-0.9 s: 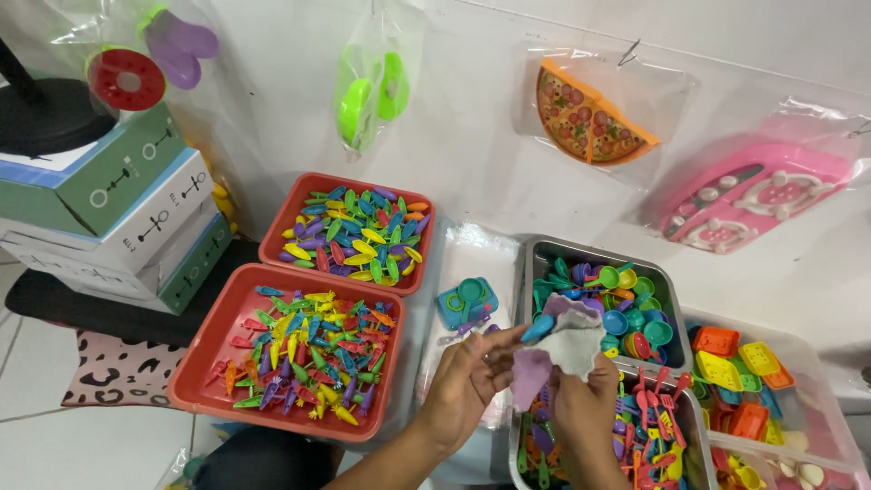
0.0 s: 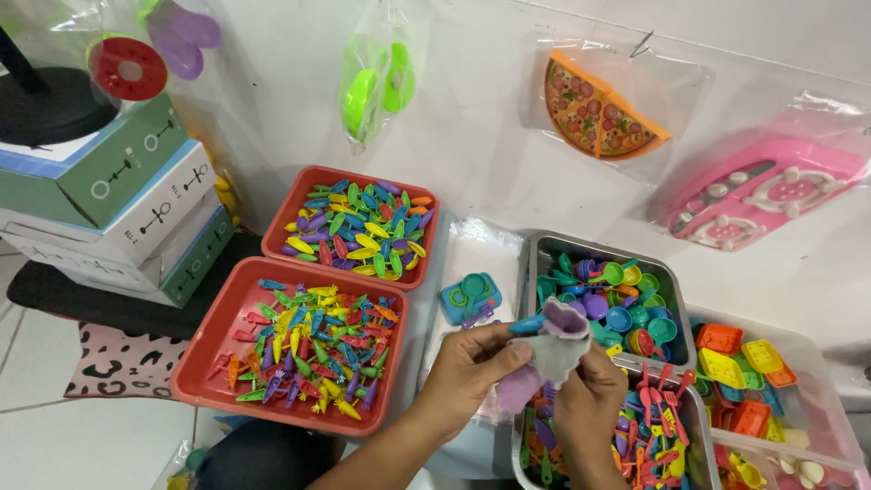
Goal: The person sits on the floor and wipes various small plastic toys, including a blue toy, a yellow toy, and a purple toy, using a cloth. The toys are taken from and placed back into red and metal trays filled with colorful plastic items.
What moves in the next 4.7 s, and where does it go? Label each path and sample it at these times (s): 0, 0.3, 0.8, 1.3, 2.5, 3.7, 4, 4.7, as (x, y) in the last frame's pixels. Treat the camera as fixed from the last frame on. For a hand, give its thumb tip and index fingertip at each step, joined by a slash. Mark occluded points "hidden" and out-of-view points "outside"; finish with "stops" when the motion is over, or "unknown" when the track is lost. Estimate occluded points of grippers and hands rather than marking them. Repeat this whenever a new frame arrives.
purple and grey cloth: (548, 354) (568, 344) (555, 346) (512, 381) (557, 392) (574, 371) (560, 385) (551, 391)
small blue plastic toy: (527, 325) (512, 321) (457, 332) (480, 367) (520, 369) (515, 343) (521, 338) (531, 355)
left hand: (525, 355)/(535, 336) (512, 344)/(517, 326) (451, 298)/(476, 298) (492, 325)/(522, 310) (516, 362)/(526, 335) (508, 340)/(509, 319) (515, 349)/(517, 322) (524, 368)/(530, 353)
right hand: (552, 358)/(551, 332) (570, 351)/(574, 336) (617, 341)/(575, 323) (502, 391)/(503, 352) (535, 397)/(531, 350) (557, 372)/(568, 337) (522, 382)/(540, 355) (530, 379)/(544, 353)

